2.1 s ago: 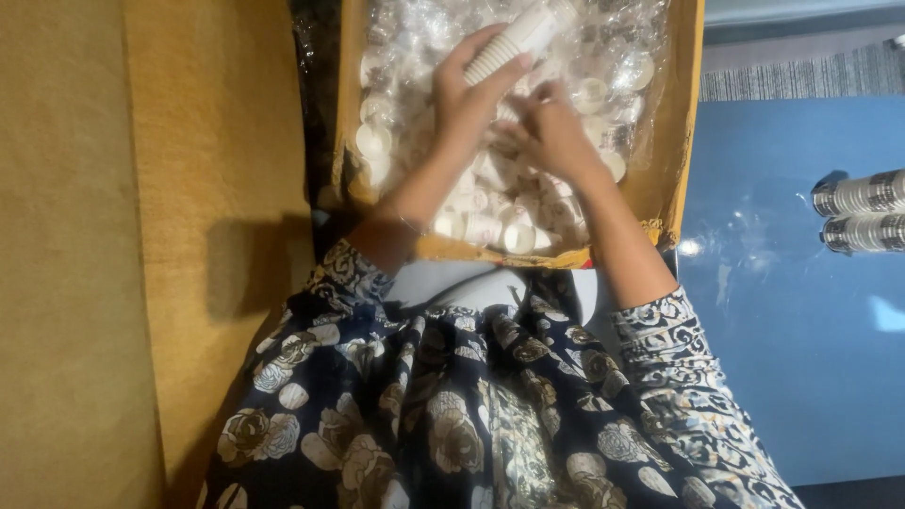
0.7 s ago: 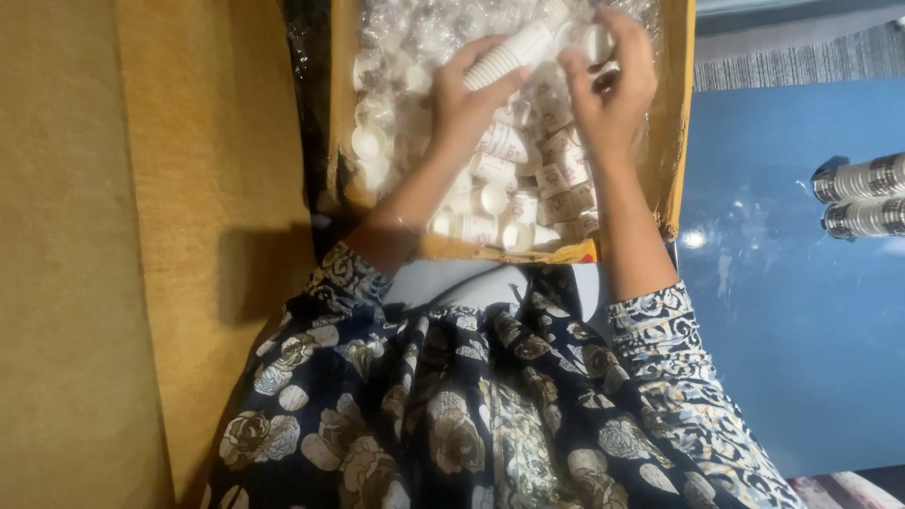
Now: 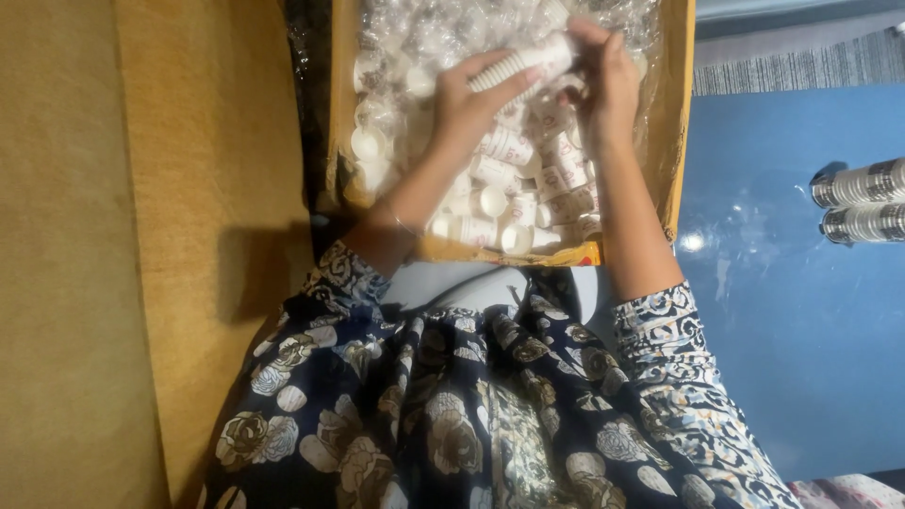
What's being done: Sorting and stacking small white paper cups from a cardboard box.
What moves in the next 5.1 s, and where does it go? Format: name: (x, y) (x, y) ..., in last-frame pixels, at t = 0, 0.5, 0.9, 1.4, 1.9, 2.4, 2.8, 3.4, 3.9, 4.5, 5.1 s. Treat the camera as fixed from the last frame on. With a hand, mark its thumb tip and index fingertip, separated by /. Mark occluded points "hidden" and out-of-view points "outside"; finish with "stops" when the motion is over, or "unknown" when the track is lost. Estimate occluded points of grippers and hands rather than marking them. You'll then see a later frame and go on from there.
stack of white paper cups: (518, 66) (510, 70) (512, 77) (511, 78) (512, 82) (521, 82) (496, 86) (499, 92) stops
white paper cup: hidden hidden hidden hidden (580, 41) (548, 54) hidden hidden hidden hidden hidden
left hand: (534, 84)/(519, 60) (520, 69)/(504, 51) (525, 76)/(513, 57) (524, 82)/(512, 58) (519, 85)/(507, 66) (520, 81)/(513, 66) (504, 56)/(506, 63) (508, 55)/(508, 63) (505, 54)/(507, 64) (512, 61)/(508, 65) (516, 62)/(511, 64)
right hand: (590, 44)/(561, 34) (534, 77)/(543, 56) (555, 66)/(562, 56) (556, 85)/(565, 83) (599, 41)/(599, 51) (585, 67)/(584, 45) (565, 69)/(553, 55) (507, 170)/(514, 150) (482, 164)/(498, 139) (560, 59)/(594, 26) (534, 84)/(547, 58)

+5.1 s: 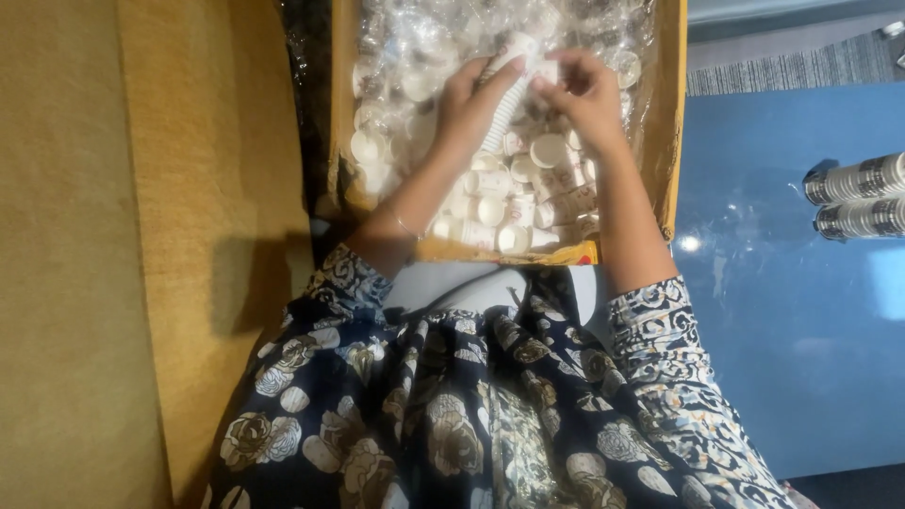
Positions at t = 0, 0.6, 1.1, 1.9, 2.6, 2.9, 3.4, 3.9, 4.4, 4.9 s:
stack of white paper cups: (505, 93) (514, 107) (516, 113) (516, 104) (518, 124) (519, 122) (510, 101) (514, 110) (514, 99) (509, 94)
white paper cup: (546, 75) (600, 57) (549, 80) hidden hidden hidden hidden hidden hidden hidden
left hand: (515, 67)/(510, 68) (530, 82)/(517, 80) (539, 99)/(533, 94) (531, 78)/(523, 84) (543, 109)/(536, 108) (545, 115)/(535, 115) (529, 83)/(517, 83) (534, 96)/(520, 94) (525, 81)/(514, 87) (519, 74)/(510, 78)
right hand: (533, 88)/(546, 62) (582, 45)/(624, 43) (571, 63)/(553, 61) (559, 115)/(555, 83) (584, 59)/(569, 41) (590, 57)/(572, 33) (536, 102)/(538, 98) (562, 53)/(563, 63) (532, 132)/(532, 109) (566, 61)/(592, 58)

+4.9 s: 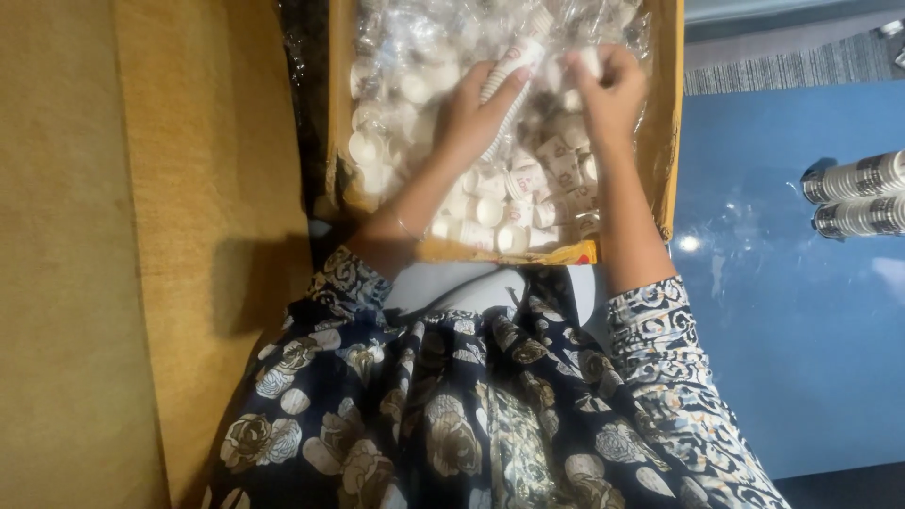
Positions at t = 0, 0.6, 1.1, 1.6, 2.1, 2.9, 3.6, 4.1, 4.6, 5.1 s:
stack of white paper cups: (506, 93) (518, 116) (525, 101) (515, 78) (511, 75) (519, 81) (512, 79) (525, 102) (517, 79) (512, 83)
white paper cup: (585, 64) (557, 76) (549, 70) hidden hidden hidden hidden hidden hidden hidden
left hand: (517, 73)/(507, 77) (542, 106)/(526, 96) (539, 106)/(522, 70) (519, 68)/(504, 30) (512, 54)/(506, 45) (522, 63)/(509, 47) (521, 68)/(509, 52) (536, 92)/(524, 82) (525, 76)/(513, 56) (504, 45)/(519, 61)
right hand: (563, 59)/(589, 56) (561, 66)/(549, 67) (573, 51)/(572, 56) (529, 100)/(544, 33) (543, 97)/(537, 92) (492, 155)/(492, 122) (527, 100)/(532, 104) (571, 62)/(578, 39) (537, 82)/(559, 11) (496, 140)/(518, 41)

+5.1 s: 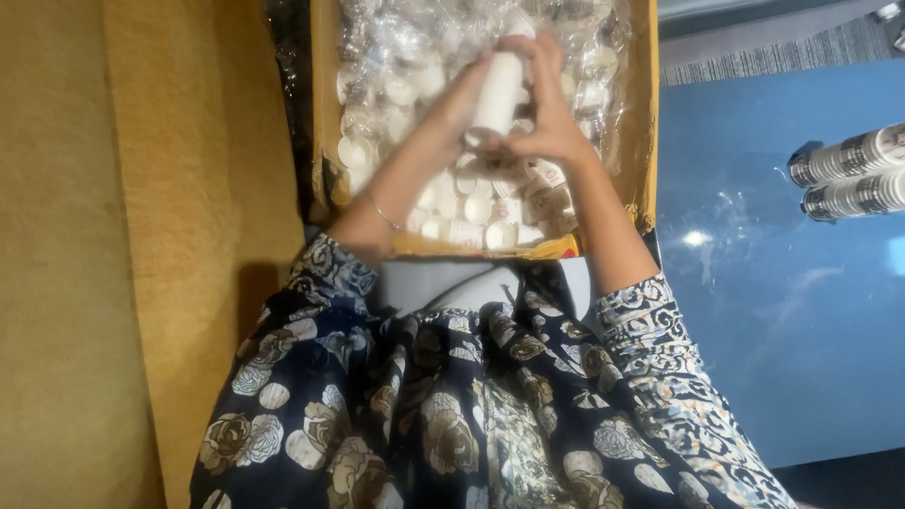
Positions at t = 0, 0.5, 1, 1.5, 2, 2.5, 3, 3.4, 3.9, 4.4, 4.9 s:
stack of white paper cups: (499, 88) (624, 29) (630, 38) (557, 139) (582, 105) (571, 133) (585, 113) (555, 119) (555, 116) (565, 94) (576, 86)
clear plastic sleeve: hidden hidden (531, 33) (529, 39) (525, 39) (531, 41) (535, 35) (541, 37) (540, 35) (552, 32) (554, 31)
left hand: (489, 52)/(506, 66) (532, 127)/(545, 117) (522, 29)/(522, 23) (511, 20)/outside (515, 23)/(517, 10) (522, 30)/(512, 11) (525, 32)/(520, 20) (533, 24)/(527, 22) (528, 23)/(522, 17) (530, 29)/(526, 25) (532, 47)/(534, 33)
right hand: (486, 145)/(503, 47) (658, 63)/(630, 4) (677, 71)/(636, 5) (640, 162)/(554, 104) (629, 153)/(577, 60) (633, 174)/(563, 97) (648, 162)/(590, 77) (588, 166)/(550, 84) (586, 179)/(545, 96) (579, 153)/(561, 68) (616, 124)/(587, 33)

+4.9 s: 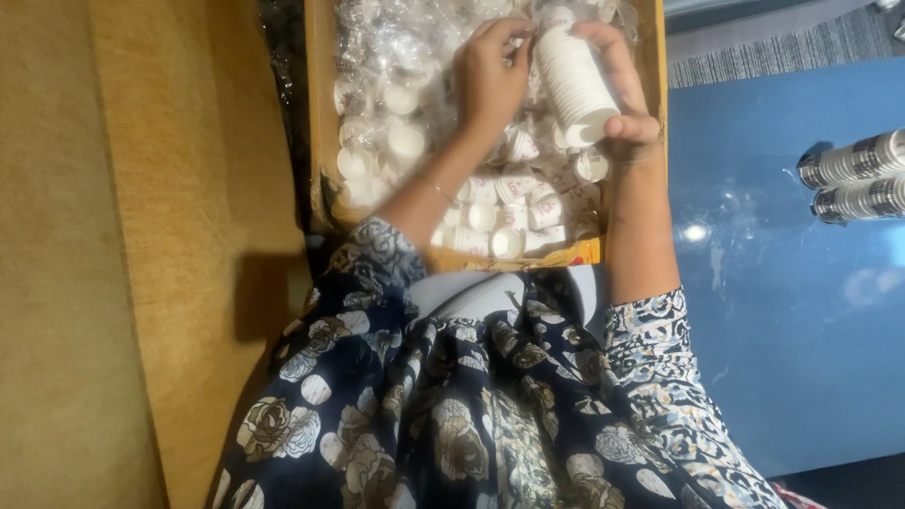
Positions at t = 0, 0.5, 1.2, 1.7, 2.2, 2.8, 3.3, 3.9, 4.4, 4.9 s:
stack of white paper cups: (574, 79) (563, 64) (516, 74) (547, 63) (522, 73) (568, 32) (491, 60) (536, 33) (497, 64) (535, 30)
clear plastic sleeve: (552, 23) (557, 15) (522, 14) (566, 14) (528, 25) (572, 15) (490, 50) (536, 36) (501, 67) (539, 39)
left hand: (529, 39)/(531, 26) (536, 29)/(536, 20) (529, 16)/outside (559, 37)/(563, 3) (476, 1)/outside (574, 68)/(560, 19) outside (583, 91)/(524, 21) (513, 26)/(505, 23) (586, 88)/(565, 66)
right hand: (615, 118)/(584, 25) (558, 124)/(549, 63) (487, 129)/(514, 85) (510, 123)/(573, 35) (506, 86)/(544, 61) (542, 76)/(594, 41) (493, 114)/(524, 82) (575, 73)/(594, 63) (529, 101)/(559, 79) (576, 73)/(595, 84)

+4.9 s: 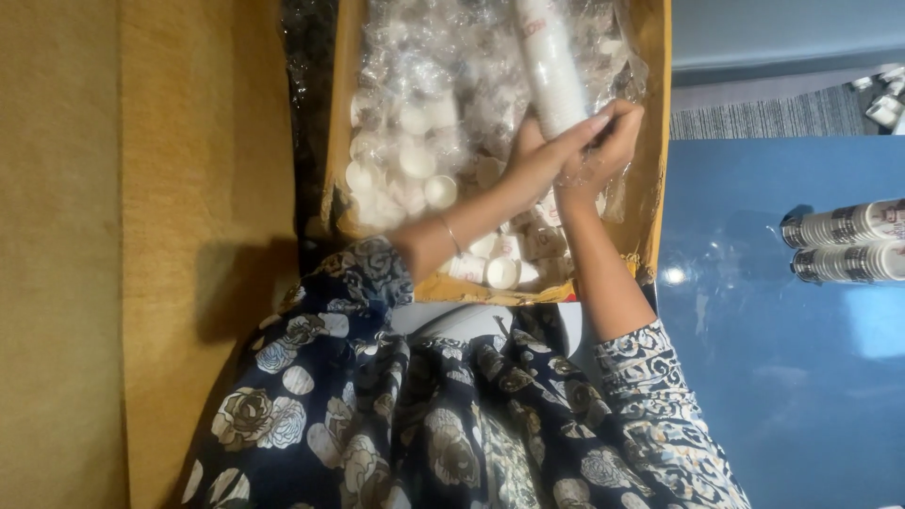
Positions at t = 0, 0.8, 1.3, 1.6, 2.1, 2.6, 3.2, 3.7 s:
stack of white paper cups: (553, 68) (509, 41) (573, 109) (576, 106) (586, 94) (596, 78) (597, 85) (582, 101)
clear plastic sleeve: (556, 76) (510, 46) (570, 110) (573, 105) (578, 93) (594, 75) (593, 83) (576, 100)
left hand: (595, 125)/(576, 103) (535, 90)/(509, 55) (528, 124)/(539, 115) (510, 106)/(517, 93) (503, 79)/(524, 66) (520, 70)/(561, 34) (533, 86)/(542, 92) (517, 88)/(520, 81)
right hand: (587, 111)/(603, 122) (591, 119)/(605, 105) (596, 93)/(643, 80) (582, 107)/(634, 65) (604, 99)/(636, 76) (615, 92)/(636, 75) (619, 100)/(645, 74) (591, 113)/(629, 68)

